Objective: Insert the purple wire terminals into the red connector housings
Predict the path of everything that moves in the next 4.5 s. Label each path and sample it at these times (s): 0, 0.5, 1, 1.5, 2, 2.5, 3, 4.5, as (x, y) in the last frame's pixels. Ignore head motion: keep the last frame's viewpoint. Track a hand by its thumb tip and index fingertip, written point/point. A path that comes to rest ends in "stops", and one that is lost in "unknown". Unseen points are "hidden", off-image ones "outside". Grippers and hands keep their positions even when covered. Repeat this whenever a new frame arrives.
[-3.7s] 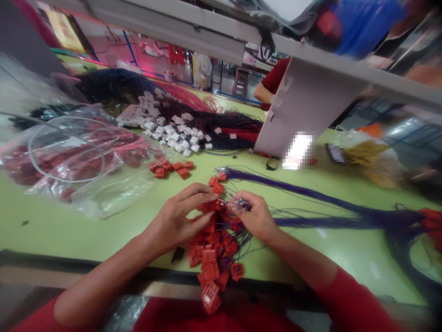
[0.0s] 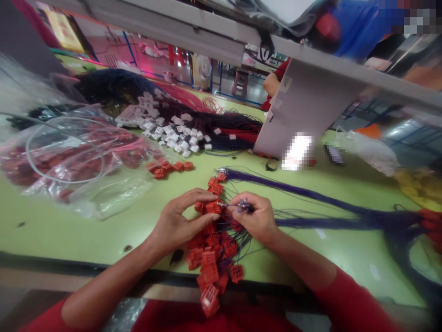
bunch of purple wires with terminals: (244, 207) (243, 204) (244, 203) (246, 202) (240, 208) (238, 196) (242, 197) (247, 208)
red connector housing: (188, 166) (188, 166) (188, 166) (188, 166) (188, 166) (189, 166) (206, 193) (211, 206)
left hand: (217, 212)/(218, 200) (217, 211)/(218, 200) (216, 210)/(217, 200) (215, 209)/(212, 198) (221, 214)/(223, 206) (189, 170)/(193, 165) (207, 198)/(209, 188) (213, 212)/(217, 200)
right hand: (229, 211)/(230, 210) (229, 207)/(233, 209) (230, 206)/(234, 209) (232, 206)/(236, 207) (226, 211)/(231, 212) (226, 200)/(227, 197) (227, 197)/(234, 206) (230, 212)/(235, 215)

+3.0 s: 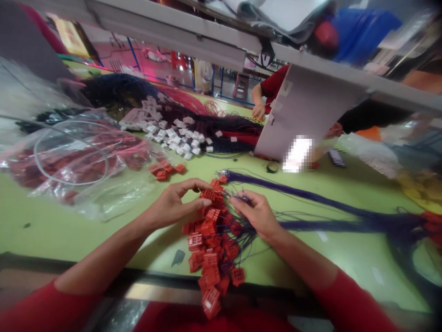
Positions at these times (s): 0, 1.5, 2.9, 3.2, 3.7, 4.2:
bunch of purple wires with terminals: (244, 199) (248, 210) (244, 202) (246, 201) (243, 208) (243, 210)
red connector housing: (208, 195) (213, 208) hidden hidden hidden hidden
red connector housing: (180, 169) (180, 169) (184, 169) (206, 191) (214, 205) (218, 212)
left hand: (209, 200)/(211, 190) (215, 214)/(219, 202) (191, 173)/(190, 172) (207, 196)/(207, 187) (214, 209)/(221, 199) (217, 216)/(231, 206)
right hand: (229, 199)/(235, 208) (231, 214)/(236, 217) (229, 201)/(232, 209) (230, 200)/(237, 205) (227, 209)/(235, 216) (226, 213)/(234, 218)

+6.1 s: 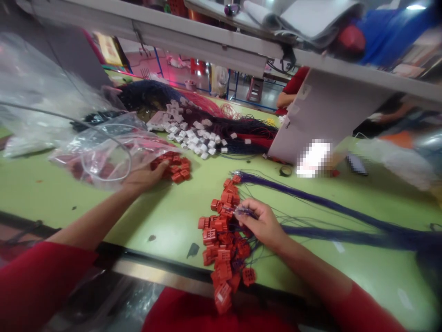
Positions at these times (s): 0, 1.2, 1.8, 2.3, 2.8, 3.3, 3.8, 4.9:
bunch of purple wires with terminals: (244, 211) (253, 205) (251, 202) (262, 201) (260, 202) (260, 205) (258, 207) (259, 198)
red connector housing: hidden (198, 186) (198, 186) (199, 185) (212, 192) (231, 201) (232, 205) hidden
right hand: (234, 214)/(240, 218) (242, 205)/(242, 213) (244, 206)/(248, 214) (248, 201)/(253, 208) (246, 202)/(251, 209) (246, 207)/(250, 212) (246, 211)/(251, 215) (248, 197)/(247, 205)

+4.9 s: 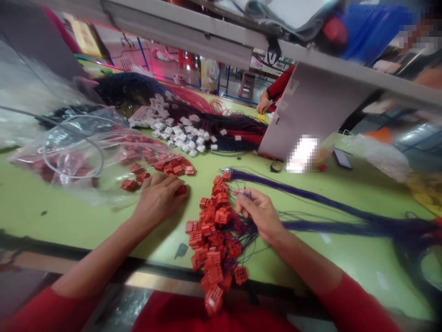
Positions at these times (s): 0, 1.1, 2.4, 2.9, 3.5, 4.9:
bunch of purple wires with terminals: (247, 195) (250, 205) (241, 204) (247, 198) (244, 205) (241, 213)
red connector housing: (180, 189) (213, 201) (220, 207) hidden hidden hidden
red connector housing: (189, 171) (189, 171) (189, 171) (192, 168) (210, 191) (221, 214)
left hand: (186, 191)/(185, 187) (219, 207)/(220, 194) (225, 212)/(226, 202) (192, 171)/(196, 173) (214, 198)/(214, 187) (220, 218)/(228, 204)
right hand: (237, 194)/(236, 202) (229, 207)/(235, 208) (230, 205)/(233, 210) (234, 200)/(234, 200) (231, 206)/(235, 210) (231, 210)/(233, 215)

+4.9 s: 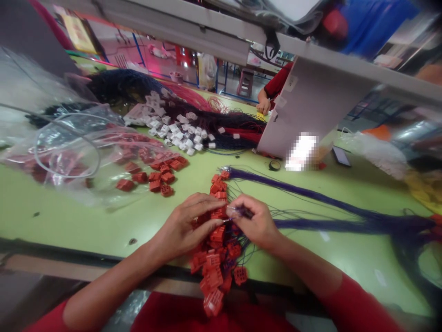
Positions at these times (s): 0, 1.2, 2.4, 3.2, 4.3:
bunch of purple wires with terminals: (240, 212) (237, 200) (244, 210) (239, 206) (241, 204)
red connector housing: (166, 190) (175, 194) (211, 206) (216, 214) hidden
red connector housing: hidden hidden (168, 178) (168, 178) (203, 191)
left hand: (218, 218)/(226, 204) (181, 200)/(179, 192) (221, 213)/(223, 200) (223, 218)/(227, 204) (205, 195)/(205, 186)
right hand: (229, 210)/(231, 215) (234, 200)/(228, 208) (232, 212)/(234, 218) (232, 206)/(230, 210) (232, 208)/(237, 210)

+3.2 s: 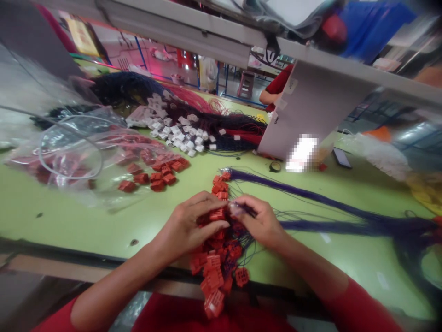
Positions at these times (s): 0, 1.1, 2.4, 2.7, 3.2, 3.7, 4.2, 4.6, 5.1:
bunch of purple wires with terminals: (240, 207) (242, 205) (237, 203) (246, 195) (242, 200) (240, 204) (241, 208) (237, 211) (239, 199)
red connector housing: (169, 179) (204, 192) (219, 208) hidden hidden hidden hidden hidden hidden
red connector housing: (157, 185) (157, 185) (157, 185) (161, 189) (190, 187) (215, 199) (219, 206) (225, 214) hidden
left hand: (224, 219)/(228, 205) (206, 196)/(206, 187) (221, 215)/(222, 202) (175, 190)/(170, 182) (196, 193)/(189, 180) (223, 208)/(220, 193) (221, 212)/(224, 198) (227, 218)/(234, 207) (180, 171)/(183, 166)
right hand: (233, 207)/(231, 211) (233, 209)/(237, 211) (233, 208)/(232, 212) (238, 196)/(240, 209) (235, 202)/(238, 204) (235, 206)/(237, 207) (236, 208)/(236, 211) (233, 211)/(233, 216) (236, 201)/(231, 206)

